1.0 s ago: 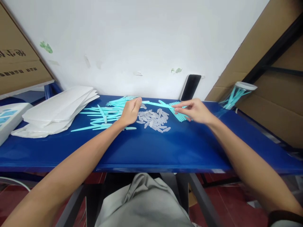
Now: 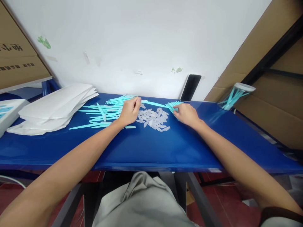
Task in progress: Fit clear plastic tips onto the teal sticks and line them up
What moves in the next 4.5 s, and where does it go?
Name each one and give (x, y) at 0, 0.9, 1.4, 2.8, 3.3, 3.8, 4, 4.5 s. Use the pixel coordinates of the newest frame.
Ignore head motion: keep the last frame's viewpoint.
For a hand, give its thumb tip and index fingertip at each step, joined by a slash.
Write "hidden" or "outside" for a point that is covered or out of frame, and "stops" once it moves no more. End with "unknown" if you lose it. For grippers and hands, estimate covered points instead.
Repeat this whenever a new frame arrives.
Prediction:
teal plastic stick: (153, 104) (156, 107) (156, 110) (181, 108) hidden hidden hidden hidden
left hand: (142, 98)/(136, 108) (146, 101)/(138, 110) (153, 103)/(144, 114) unknown
right hand: (176, 111)/(173, 108) (175, 103)/(170, 104) (163, 114)/(157, 111) (182, 107)/(178, 105) (180, 110)/(180, 112) (178, 109)/(180, 112) (178, 109)/(179, 112) (170, 114)/(165, 114)

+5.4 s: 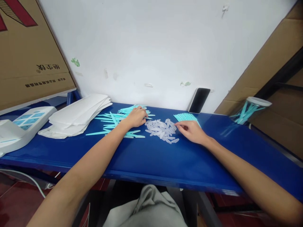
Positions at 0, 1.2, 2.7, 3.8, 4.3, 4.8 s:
small bunch of teal sticks: (143, 114) (170, 119) (166, 120) (169, 123) (169, 124) (197, 106)
left hand: (144, 119)/(146, 120) (172, 111)/(166, 117) (165, 111)/(156, 121) (166, 116)/(158, 124) (166, 116)/(158, 124) (138, 95)/(136, 105)
right hand: (178, 126)/(173, 127) (177, 125)/(171, 125) (176, 125)/(168, 119) (176, 127)/(170, 124) (173, 129)/(167, 123) (200, 109)/(194, 107)

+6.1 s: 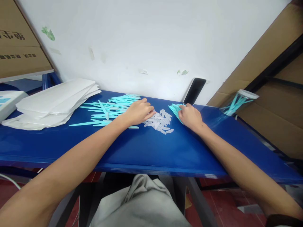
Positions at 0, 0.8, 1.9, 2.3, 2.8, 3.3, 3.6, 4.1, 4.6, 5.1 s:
teal plastic stick: hidden hidden hidden hidden (162, 103) (160, 114) (161, 112) (171, 117) (190, 104) (185, 106)
left hand: (155, 112)/(149, 114) (139, 106)/(138, 103) (141, 108)/(140, 104) (140, 109)/(139, 108) (164, 105)/(161, 104) (167, 114)/(161, 119) (162, 110)/(152, 111) (164, 114)/(153, 118) (154, 107)/(142, 109) (145, 99)/(142, 103)
right hand: (182, 110)/(179, 109) (178, 113)/(179, 117) (180, 114)/(178, 117) (175, 115)/(171, 114) (168, 118)/(163, 106) (167, 121)/(160, 113) (168, 119)/(159, 114) (171, 119)/(169, 123) (192, 106)/(187, 100) (190, 109)/(183, 104)

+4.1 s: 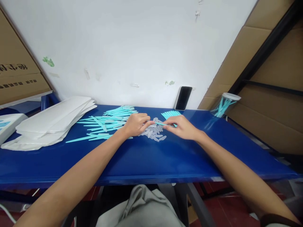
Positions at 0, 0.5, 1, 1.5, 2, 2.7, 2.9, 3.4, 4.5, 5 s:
teal plastic stick: (162, 125) (181, 110) (177, 113) (180, 110) (179, 111) (179, 117) hidden hidden hidden hidden
pair of teal sticks: hidden hidden hidden hidden hidden hidden hidden hidden (165, 130) (156, 118)
left hand: (155, 122)/(146, 127) (147, 116)/(135, 120) (137, 110)/(136, 114) (133, 116)/(133, 113) (132, 117)/(133, 113) (131, 116)/(132, 113) (132, 117)/(132, 113) (131, 116)/(131, 116) (163, 132)/(167, 130) (156, 116)/(155, 118)
right hand: (161, 127)/(161, 130) (183, 112)/(178, 107) (181, 115)/(174, 111) (181, 112)/(176, 109) (179, 112)/(176, 113) (177, 119)/(175, 116) (177, 119)/(176, 117) (178, 121)/(176, 120) (159, 130)/(155, 117) (150, 130)/(155, 134)

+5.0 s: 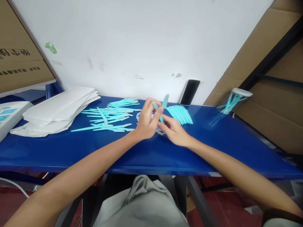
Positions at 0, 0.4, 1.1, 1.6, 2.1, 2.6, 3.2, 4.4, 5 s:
pair of teal sticks: (161, 110) (156, 112) (155, 117) (157, 119) (157, 117) (183, 107) (180, 110) hidden hidden
left hand: (163, 108)/(161, 111) (163, 104)/(157, 108) (150, 104)/(148, 114) (154, 109)/(147, 119) (157, 108)/(150, 117) (138, 99)/(132, 109) (150, 114)/(142, 119) (141, 107)/(138, 109) (139, 107)/(136, 108)
right hand: (155, 123)/(159, 128) (159, 117)/(157, 118) (161, 119)/(157, 125) (160, 122)/(155, 116) (162, 122)/(154, 116) (184, 106)/(180, 105) (179, 110)/(177, 108) (175, 113)/(175, 115) (174, 114)/(172, 115)

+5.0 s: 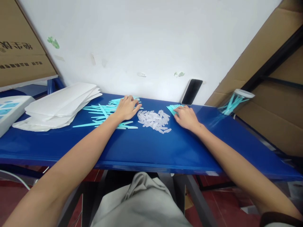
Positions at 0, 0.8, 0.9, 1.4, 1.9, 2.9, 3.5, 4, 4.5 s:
teal plastic stick: hidden hidden hidden (136, 103) (162, 120) (168, 112) (159, 114) (187, 109) (187, 112)
left hand: (140, 105)/(138, 106) (137, 108)/(137, 107) (137, 108)/(138, 108) (140, 102)/(141, 102) (165, 124)/(166, 126) (146, 107)/(143, 110) (151, 107)/(145, 114) (150, 109)/(146, 115) (138, 104)/(138, 105)
right hand: (175, 113)/(174, 114) (178, 112)/(176, 110) (179, 112)/(176, 108) (177, 111)/(172, 112) (163, 119)/(165, 105) (169, 117)/(163, 109) (163, 120)/(156, 112) (187, 109)/(184, 107) (186, 111)/(185, 112)

